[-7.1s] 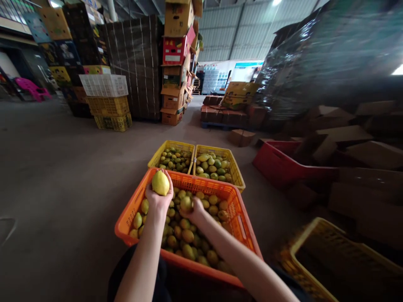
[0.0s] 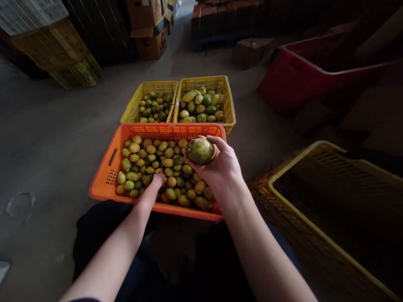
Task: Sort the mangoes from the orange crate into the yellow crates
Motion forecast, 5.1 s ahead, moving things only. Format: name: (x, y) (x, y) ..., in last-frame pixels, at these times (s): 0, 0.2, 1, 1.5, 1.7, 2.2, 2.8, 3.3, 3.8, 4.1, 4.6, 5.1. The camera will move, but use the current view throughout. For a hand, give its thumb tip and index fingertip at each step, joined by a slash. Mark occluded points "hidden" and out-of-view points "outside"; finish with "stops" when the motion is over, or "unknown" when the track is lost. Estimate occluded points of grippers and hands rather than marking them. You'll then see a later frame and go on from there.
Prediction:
dark green mango: (200, 151) (198, 148) (183, 156) (168, 150) (163, 149) (171, 152) (167, 155) (169, 155) (169, 155) (169, 158) (159, 167) (154, 180)
round yellow mango: hidden hidden (142, 158) (138, 155) (139, 156) (140, 152) (142, 151) (142, 150) (142, 150) (140, 156) (137, 164) (135, 175)
right hand: (205, 139)/(207, 137) (204, 136)/(205, 134) (185, 139)/(181, 144) (172, 144)/(169, 135) (167, 142)/(160, 142) (175, 134)/(166, 142) (168, 136)/(163, 141) (173, 138)/(165, 139) (172, 139)/(164, 140) (172, 138)/(165, 142) (167, 153)/(149, 156) (162, 165)/(148, 173)

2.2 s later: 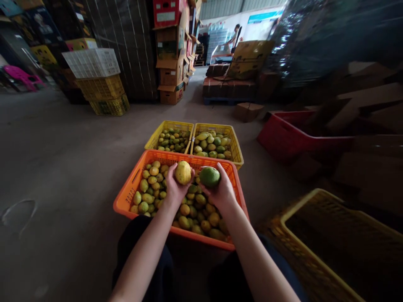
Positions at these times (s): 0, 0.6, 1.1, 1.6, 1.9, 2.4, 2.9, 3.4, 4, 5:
dark green mango: (210, 177) (207, 178) (205, 179) (205, 179) (207, 181) (210, 184) (212, 192) (211, 192) (200, 178) (194, 172)
round yellow mango: (183, 173) (182, 173) (182, 172) (182, 172) (182, 176) (181, 182) (182, 190) (180, 189) (179, 172) (186, 178)
left hand: (177, 163)/(182, 163) (176, 164)/(181, 158) (174, 165)/(181, 158) (174, 166)/(181, 158) (175, 167)/(181, 159) (176, 167)/(179, 168) (177, 169)/(179, 180) (177, 168)/(179, 180) (173, 167)/(179, 161) (180, 170)/(185, 160)
right hand: (214, 164)/(206, 168) (208, 165)/(205, 168) (209, 167)/(204, 166) (208, 167)/(204, 167) (210, 167)/(206, 169) (216, 176)/(204, 175) (217, 183)/(209, 186) (217, 182)/(211, 186) (203, 172)/(201, 169) (184, 174)/(192, 162)

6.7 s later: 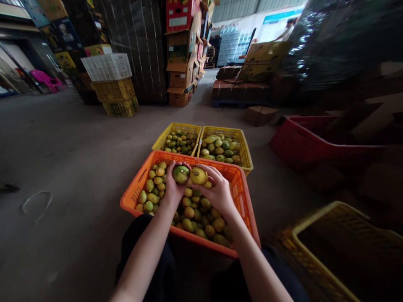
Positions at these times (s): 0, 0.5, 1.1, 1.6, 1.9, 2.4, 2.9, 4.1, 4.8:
dark green mango: (181, 174) (193, 170) (194, 170) (192, 171) (191, 174) (191, 168) (187, 170) (191, 171) (192, 170)
round yellow mango: (198, 175) (213, 170) (214, 170) (212, 172) (209, 177) (212, 178) (210, 178) (220, 180) (225, 181)
left hand: (175, 161)/(179, 165) (198, 174)/(193, 164) (203, 181)/(194, 159) (195, 171)/(192, 162) (182, 163)/(193, 168) (183, 165)/(187, 163) (182, 161)/(189, 165) (183, 166)/(189, 166) (186, 163)/(194, 167)
right hand: (193, 183)/(196, 165) (205, 178)/(213, 159) (209, 177)/(214, 159) (211, 173)/(211, 160) (210, 166)/(204, 170) (211, 167)/(209, 168) (218, 167)/(209, 170) (227, 173)/(222, 174) (226, 179)/(223, 174)

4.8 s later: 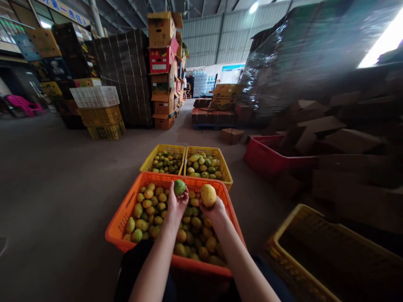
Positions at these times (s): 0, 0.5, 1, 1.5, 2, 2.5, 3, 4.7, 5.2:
dark green mango: (179, 188) (188, 198) (176, 168) hidden hidden hidden hidden hidden hidden
round yellow mango: (208, 195) (214, 197) (222, 193) (203, 202) (182, 230) hidden hidden hidden hidden
left hand: (173, 182)/(181, 184) (189, 194)/(188, 194) unknown
right hand: (209, 193)/(206, 189) (215, 192)/(211, 188) (221, 189)/(219, 185) (205, 196)/(199, 194) (188, 215)/(184, 215) (213, 193)/(207, 187) (216, 189)/(212, 182) (210, 194)/(208, 193) (214, 191)/(212, 190)

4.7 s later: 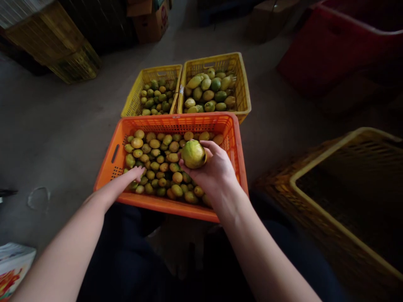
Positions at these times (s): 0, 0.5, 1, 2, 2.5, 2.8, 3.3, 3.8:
yellow-green mango with dark spot: (193, 154) (198, 150) (193, 159) (163, 168) (165, 166) (165, 159) (165, 151) (165, 148)
wrinkled yellow mango: hidden (153, 163) (136, 143) (140, 166) (149, 163) (149, 159) (144, 150) (135, 146)
left hand: (140, 182)/(145, 170) (153, 160)/(156, 158) (125, 128)/(139, 124) (124, 142)/(136, 149) (136, 142)/(142, 148) (139, 140)/(141, 140) (136, 143)/(137, 140) (127, 138)/(136, 137)
right hand: (200, 143)/(197, 141) (205, 137)/(202, 136) (197, 140)/(195, 142) (168, 147)/(158, 153) (173, 142)/(163, 148) (169, 139)/(164, 142) (166, 140)/(165, 141) (162, 135)/(163, 139)

